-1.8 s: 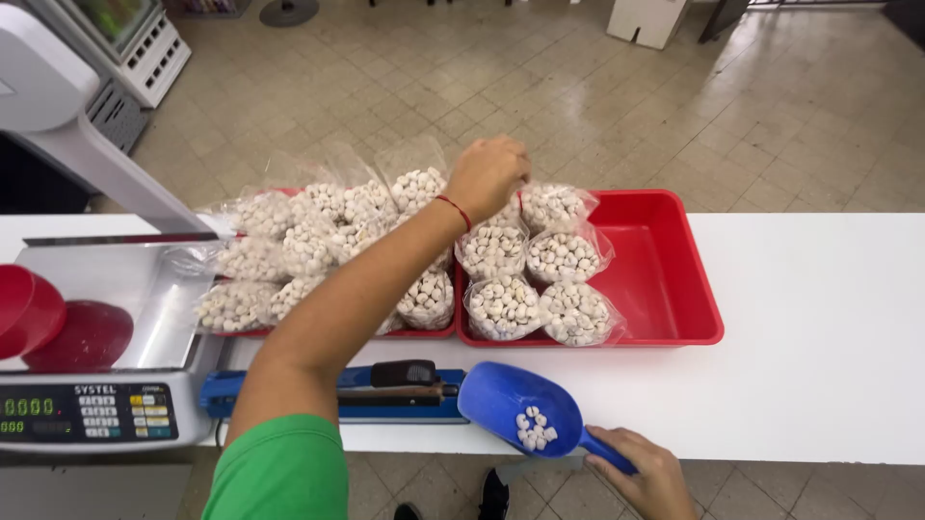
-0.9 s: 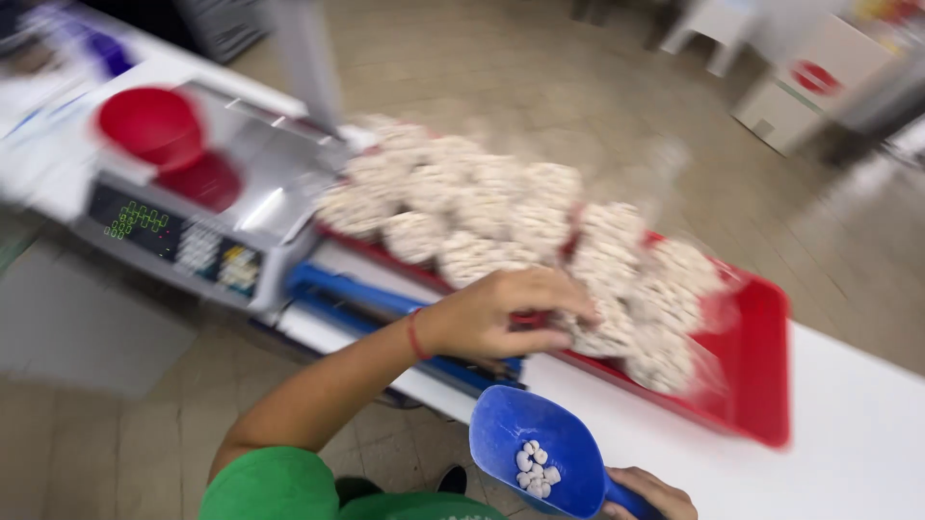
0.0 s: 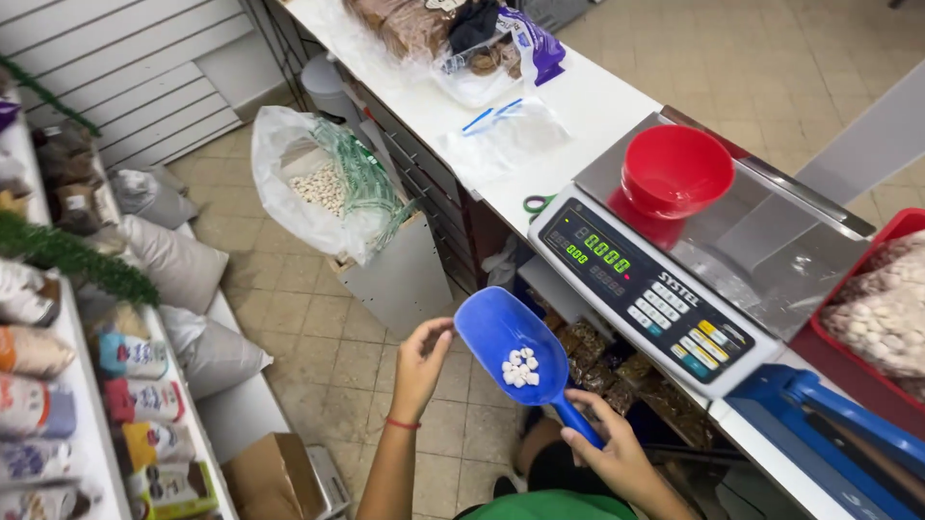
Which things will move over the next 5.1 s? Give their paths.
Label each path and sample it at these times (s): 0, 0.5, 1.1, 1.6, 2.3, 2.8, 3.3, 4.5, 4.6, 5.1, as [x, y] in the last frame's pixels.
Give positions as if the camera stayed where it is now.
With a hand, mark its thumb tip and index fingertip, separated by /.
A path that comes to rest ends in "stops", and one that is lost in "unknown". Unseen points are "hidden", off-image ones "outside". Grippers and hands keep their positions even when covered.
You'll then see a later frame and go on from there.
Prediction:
blue plastic scoop: [517, 352] [520, 176] [582, 142] [591, 141] stops
small clear plastic bag: hidden hidden hidden hidden hidden [519, 47] [412, 94] [329, 116] [328, 119] [302, 130]
left hand: [449, 333]/[456, 322] [509, 187]/[510, 175] [536, 123]/[547, 107] [526, 100]/[536, 92] [528, 111]/[520, 75] [500, 35]/[501, 32] [387, 71]/[385, 76] [328, 111]/[322, 116] [330, 112]/[322, 119] [306, 107]/[313, 135]
right hand: [564, 431]/[564, 396] [515, 238]/[531, 212] [531, 174]/[563, 167] [533, 166]/[571, 160] [514, 154]/[540, 129] [506, 151]/[524, 129] [439, 105]/[439, 111] [335, 121]/[346, 93] [331, 136]/[337, 116] [306, 124]/[314, 132]

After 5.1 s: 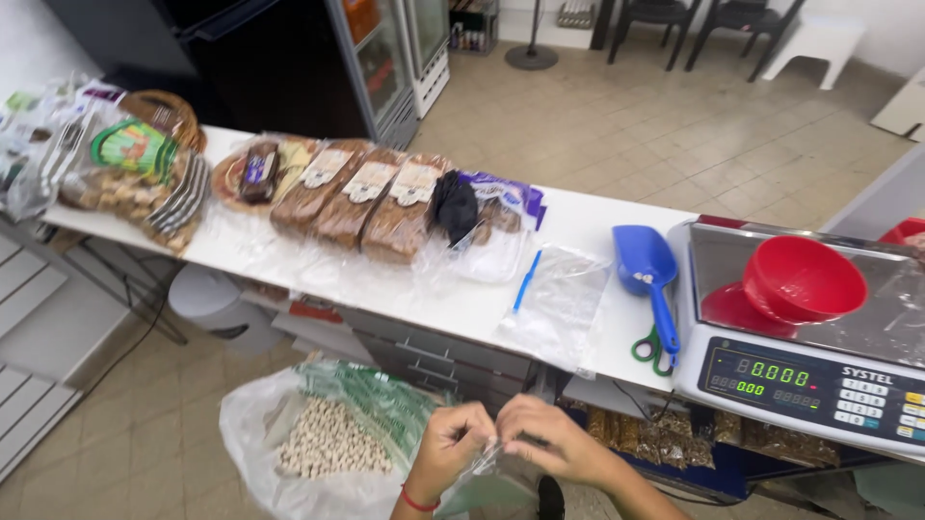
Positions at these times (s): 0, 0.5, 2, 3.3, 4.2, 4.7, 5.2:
blue plastic scoop: [646, 264] [646, 264] [646, 264] [646, 264] [474, 343] [370, 449] [386, 432]
small clear plastic bag: [488, 459] [547, 428] [537, 437] [517, 490] outside outside [270, 447]
left hand: [488, 429]/[486, 451] [541, 422]/[540, 375] [507, 445]/[529, 420] [495, 464]/[520, 457] outside outside/[224, 504] [254, 438]/[256, 407]
right hand: [502, 451]/[500, 450] [551, 405]/[542, 410] [549, 469]/[552, 469] [570, 393]/[567, 401] [515, 407]/[519, 379] [400, 450]/[388, 450] [395, 420]/[397, 426]

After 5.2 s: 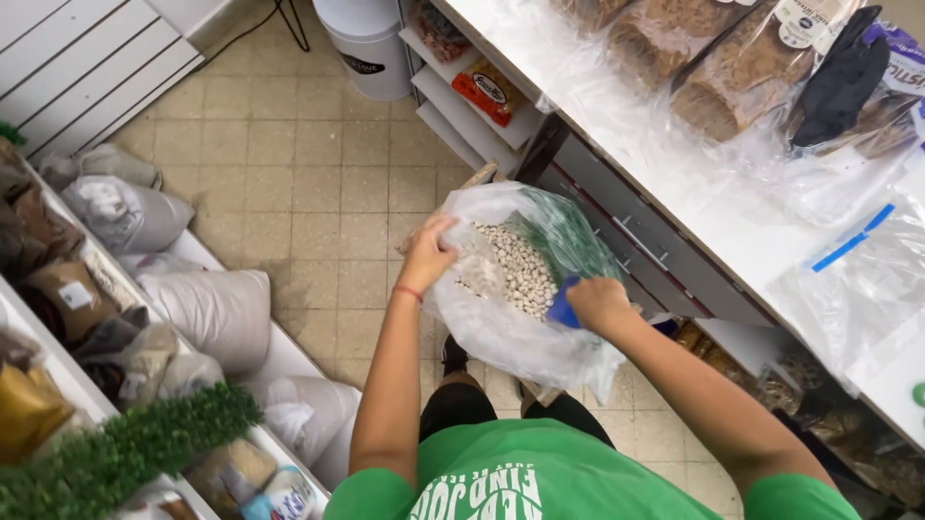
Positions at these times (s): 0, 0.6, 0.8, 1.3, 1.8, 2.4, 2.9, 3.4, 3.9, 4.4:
blue plastic scoop: [567, 303] [539, 295] [516, 290] [503, 271] [593, 343] [583, 347] [560, 318] [546, 317] [517, 286] [530, 295]
small clear plastic bag: [465, 272] [474, 275] [465, 289] [468, 301] [528, 297] [528, 312] [535, 307] [495, 284] [478, 267] [486, 273]
left hand: [452, 256]/[460, 222] [456, 276]/[475, 235] [446, 288]/[463, 242] [451, 304]/[439, 305] [522, 272]/[545, 245] [525, 322]/[550, 287] [515, 315]/[531, 271] [485, 316]/[488, 257] [457, 308]/[457, 240] [461, 295]/[472, 239]
right hand: [588, 303]/[584, 307] [558, 324]/[549, 310] [525, 312]/[525, 294] [537, 317]/[535, 296] [628, 400]/[629, 379] [623, 391]/[620, 372] [593, 317]/[586, 323] [570, 327]/[563, 321] [533, 324]/[535, 302] [564, 344]/[565, 321]

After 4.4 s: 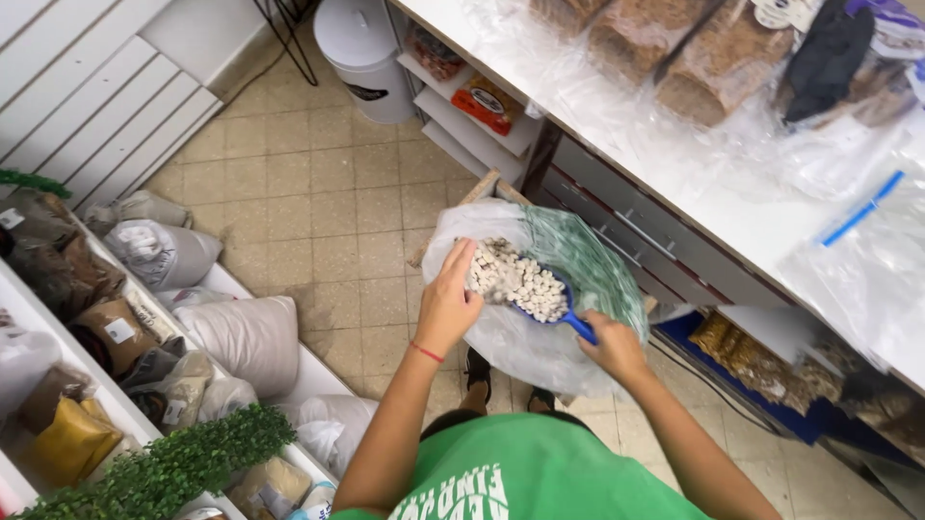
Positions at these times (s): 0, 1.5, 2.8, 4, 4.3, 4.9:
blue plastic scoop: [541, 295] [595, 314] [539, 303] [553, 308] stops
small clear plastic bag: [491, 274] [525, 293] [575, 303] [579, 288] [575, 280] [699, 266]
left hand: [469, 298]/[475, 243] [504, 317]/[520, 257] [556, 337]/[615, 266] [527, 322]/[545, 324] [562, 334]/[534, 297] [716, 339]/[692, 241]
right hand: [581, 341]/[579, 318] [647, 384]/[645, 355] [550, 331]/[569, 296] [620, 272]/[608, 247] [630, 266]/[621, 260] outside

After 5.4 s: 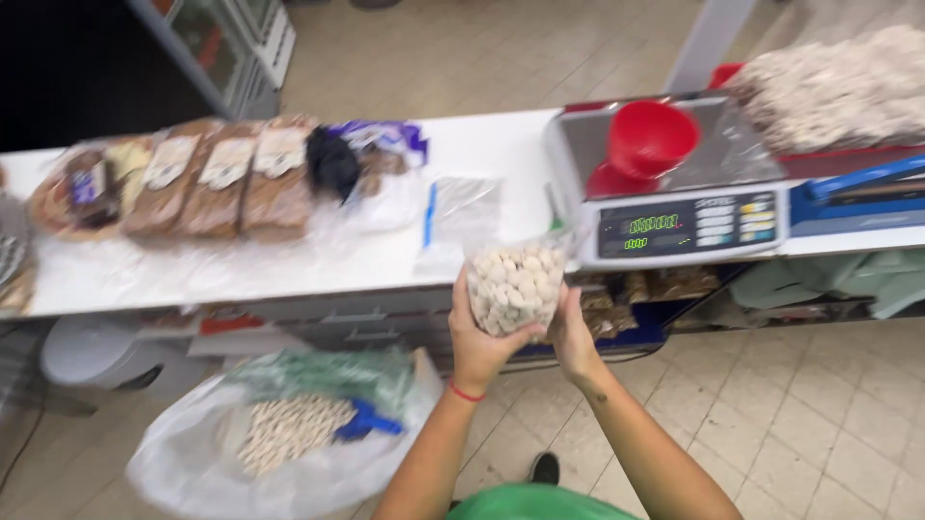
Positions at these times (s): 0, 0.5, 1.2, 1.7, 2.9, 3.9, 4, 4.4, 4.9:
blue plastic scoop: [357, 420] [357, 420] [357, 420] [357, 420] [357, 420] [347, 427] [345, 424] [303, 428] [371, 370]
small clear plastic bag: [515, 285] [648, 186] [664, 109] [670, 133] [658, 122] stops
left hand: [542, 330]/[469, 260] [694, 215]/[630, 144] [699, 87]/[659, 19] [712, 128]/[669, 44] [666, 241]/[595, 191] [261, 486]/[219, 476] [263, 488]/[216, 475] outside/[233, 485] [315, 458]/[287, 428]
right hand: [575, 286]/[538, 259] [681, 202]/[677, 157] [667, 111]/[717, 44] [668, 147]/[720, 68] [730, 207]/[735, 187] [376, 430]/[366, 419] [377, 428]/[367, 416] [357, 443]/[342, 424] [439, 395]/[431, 366]

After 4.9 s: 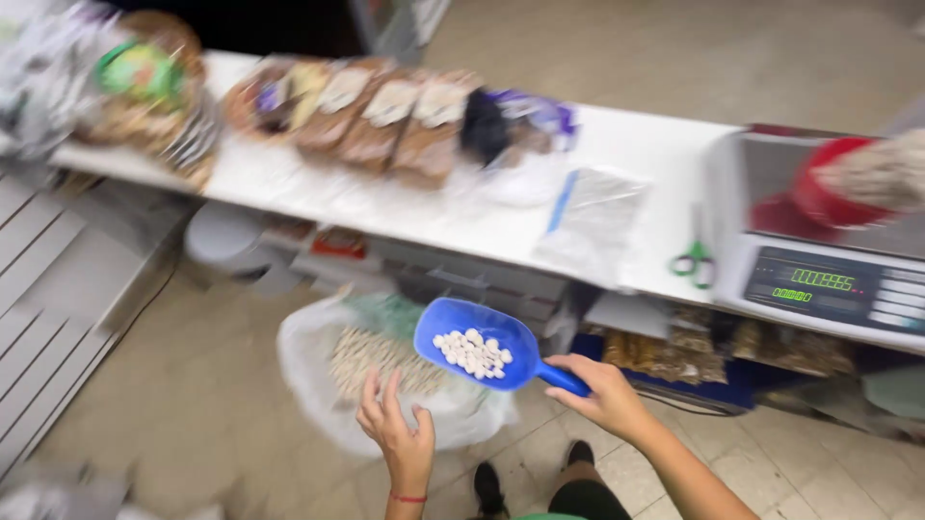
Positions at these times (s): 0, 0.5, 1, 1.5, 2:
blue plastic scoop: [483, 347] outside outside outside outside
small clear plastic bag: [882, 173] [882, 173] [889, 190] [909, 179] [908, 178]
left hand: [414, 410]/[399, 373] [779, 254]/[815, 224] outside outside [914, 116]/[924, 100]
right hand: [547, 396]/[545, 364] outside outside outside outside

